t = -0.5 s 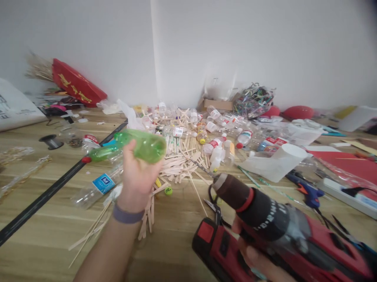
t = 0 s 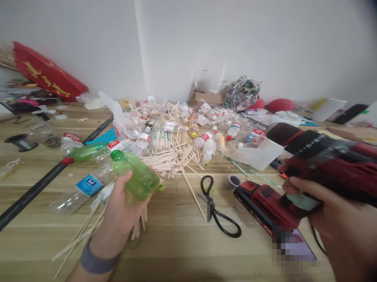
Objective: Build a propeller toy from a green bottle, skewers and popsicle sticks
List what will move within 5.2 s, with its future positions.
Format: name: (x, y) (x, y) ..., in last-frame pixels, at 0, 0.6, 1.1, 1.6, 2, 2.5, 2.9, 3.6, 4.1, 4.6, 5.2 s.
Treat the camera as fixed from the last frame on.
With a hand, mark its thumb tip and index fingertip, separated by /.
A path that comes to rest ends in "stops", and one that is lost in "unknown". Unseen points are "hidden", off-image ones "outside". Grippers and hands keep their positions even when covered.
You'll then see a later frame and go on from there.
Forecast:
green plastic bottle: (135, 175) (148, 180) (152, 180) (153, 182) (159, 184) (170, 195) (174, 198) (167, 198) (168, 205) (169, 206) (169, 209)
red and black cordless drill: (309, 180) (274, 148) (244, 143) (242, 141) stops
wooden skewer: (194, 195) (194, 195) (194, 195) (194, 195) (194, 195) (194, 195) (194, 195) (194, 195) (196, 187) (194, 199) (190, 202)
left hand: (135, 172)/(137, 161) (150, 181)/(153, 171) (152, 181)/(156, 171) (154, 182)/(159, 173) (159, 184)/(165, 179) (161, 182)/(176, 187) (163, 184)/(179, 189) (166, 193)/(173, 193) (171, 201)/(173, 190) (172, 204)/(172, 189) (166, 200)/(174, 192)
right hand: (291, 191)/(281, 174) (262, 147)/(268, 152) (235, 144)/(235, 142) (232, 141)/(235, 143) (234, 142)/(234, 142) (237, 148)/(237, 151) (247, 155)/(256, 147) (195, 194)/(194, 195) (194, 185)/(197, 194) (189, 196)/(189, 202) (228, 201)/(224, 202)

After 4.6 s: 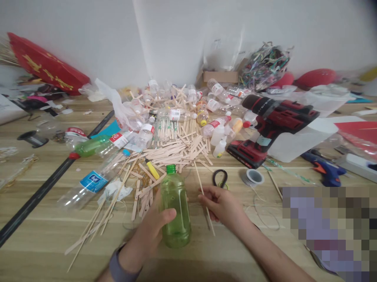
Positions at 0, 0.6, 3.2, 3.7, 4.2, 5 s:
green plastic bottle: (175, 208) (175, 214) (136, 272) (160, 261) (97, 251) (114, 210)
left hand: (178, 208)/(179, 188) (171, 205)/(181, 192) (124, 246)/(172, 234) (151, 227)/(181, 222) (81, 235)/(110, 217) (105, 198)/(127, 190)
right hand: (198, 195)/(199, 201) (247, 202)/(242, 201) unknown

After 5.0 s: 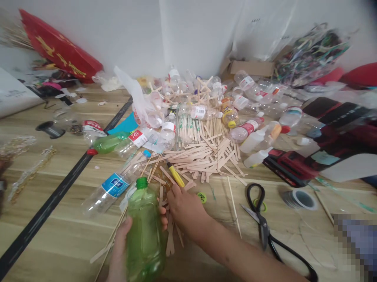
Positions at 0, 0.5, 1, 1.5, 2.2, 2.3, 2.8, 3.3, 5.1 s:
green plastic bottle: (144, 231) (151, 232) (152, 228) (154, 227) (156, 227) (157, 227) (158, 227) (151, 231) hidden
left hand: (133, 215)/(154, 203) (141, 214)/(153, 201) (144, 213)/(157, 199) (145, 213)/(157, 203) (147, 212)/(157, 204) (148, 212)/(159, 204) (150, 212)/(159, 205) (141, 215)/(155, 203) unknown
right hand: (173, 201)/(169, 201) (169, 187)/(172, 188) (170, 188)/(175, 187) (161, 176)/(165, 171) (163, 168)/(167, 163) (161, 166)/(163, 161) (161, 165)/(164, 160) (161, 168)/(162, 167) (319, 233)/(306, 230)

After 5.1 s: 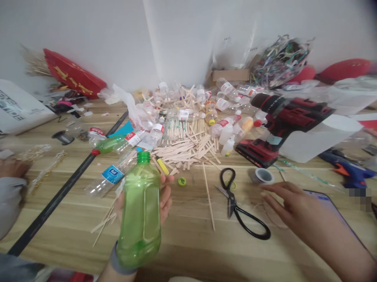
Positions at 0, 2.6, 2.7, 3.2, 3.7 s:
right hand: (262, 193)/(257, 194) (210, 211)/(214, 223) (208, 211)/(214, 223) (202, 214)/(208, 227) (204, 212)/(213, 223)

